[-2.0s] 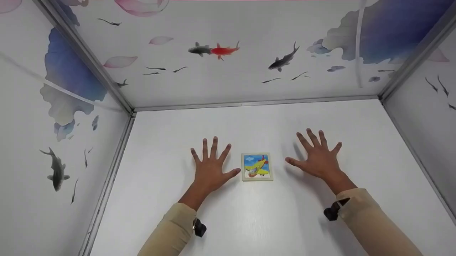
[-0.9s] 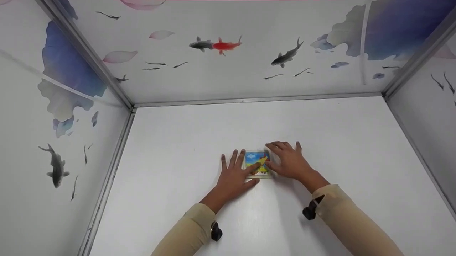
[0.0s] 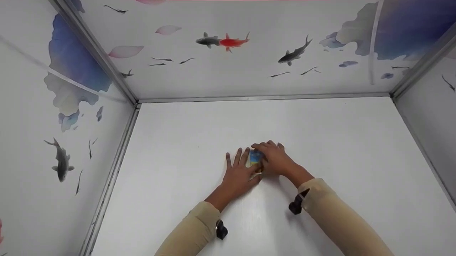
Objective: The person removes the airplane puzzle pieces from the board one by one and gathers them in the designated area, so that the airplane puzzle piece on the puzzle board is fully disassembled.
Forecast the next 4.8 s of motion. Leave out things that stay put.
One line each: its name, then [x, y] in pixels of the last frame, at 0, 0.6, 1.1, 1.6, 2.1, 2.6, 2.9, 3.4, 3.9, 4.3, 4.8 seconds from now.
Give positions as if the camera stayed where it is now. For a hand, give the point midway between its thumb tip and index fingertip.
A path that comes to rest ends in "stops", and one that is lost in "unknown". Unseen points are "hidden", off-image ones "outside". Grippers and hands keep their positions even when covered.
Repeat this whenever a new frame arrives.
blue corner puzzle piece with cloud: [254, 154] [254, 156] [254, 155] [255, 155] [256, 152] [286, 150] [292, 152] stops
right hand: [260, 153] [258, 153] [256, 154] [254, 158] [260, 153] [289, 149] [294, 151] [295, 152] [282, 154] [267, 157] [267, 156]

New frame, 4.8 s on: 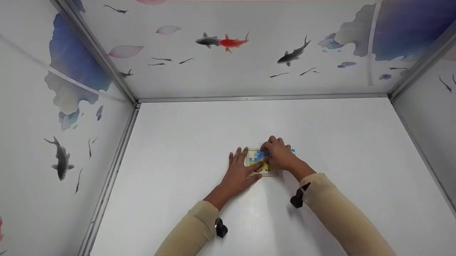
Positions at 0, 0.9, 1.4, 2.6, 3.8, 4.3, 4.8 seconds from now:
blue sky edge puzzle piece: [261, 154] [261, 154] [266, 152] [302, 151] stops
right hand: [266, 156] [265, 155] [269, 153] [306, 153] [304, 152] [285, 150] [272, 156]

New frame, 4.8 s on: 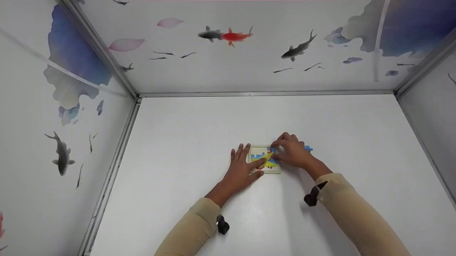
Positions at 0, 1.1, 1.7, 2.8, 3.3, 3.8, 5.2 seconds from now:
corner puzzle piece with airplane tail: [271, 151] [271, 151] [271, 152] [277, 151] [298, 148] [318, 149] [318, 149]
right hand: [274, 153] [274, 153] [272, 152] [279, 153] [299, 149] [318, 151] [309, 148]

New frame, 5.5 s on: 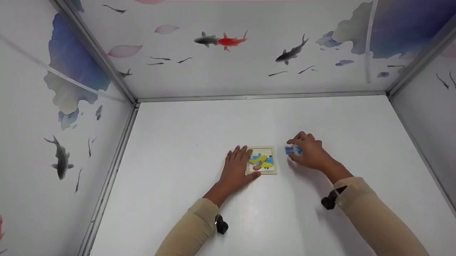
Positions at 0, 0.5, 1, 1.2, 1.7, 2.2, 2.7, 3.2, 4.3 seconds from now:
blue edge puzzle piece with yellow wing: [253, 160] [253, 160] [253, 160] [253, 160] [252, 160] [252, 160] [253, 159] [253, 160] [263, 158]
right hand: [290, 150] [270, 156] [258, 161] [256, 161] [257, 164] [257, 163] [257, 163] [258, 164] [269, 160]

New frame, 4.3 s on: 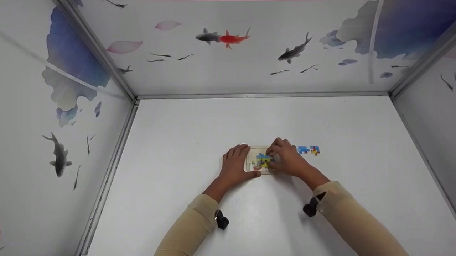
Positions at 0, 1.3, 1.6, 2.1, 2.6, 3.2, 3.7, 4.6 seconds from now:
blue edge puzzle piece with yellow wing: [264, 158] [293, 163] stops
right hand: [270, 160] [297, 165] [296, 165] [296, 165] [288, 162] [267, 161] stops

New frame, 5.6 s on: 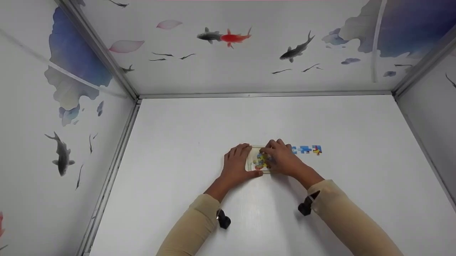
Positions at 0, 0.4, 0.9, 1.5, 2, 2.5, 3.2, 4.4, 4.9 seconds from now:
yellow airplane fuselage puzzle piece: [263, 158] [266, 157] [273, 158] [295, 159] [304, 162] [305, 162] [305, 163] hidden hidden
right hand: [265, 158] [268, 157] [278, 157] [300, 160] [310, 163] [310, 163] [309, 163] [283, 160] [274, 160]

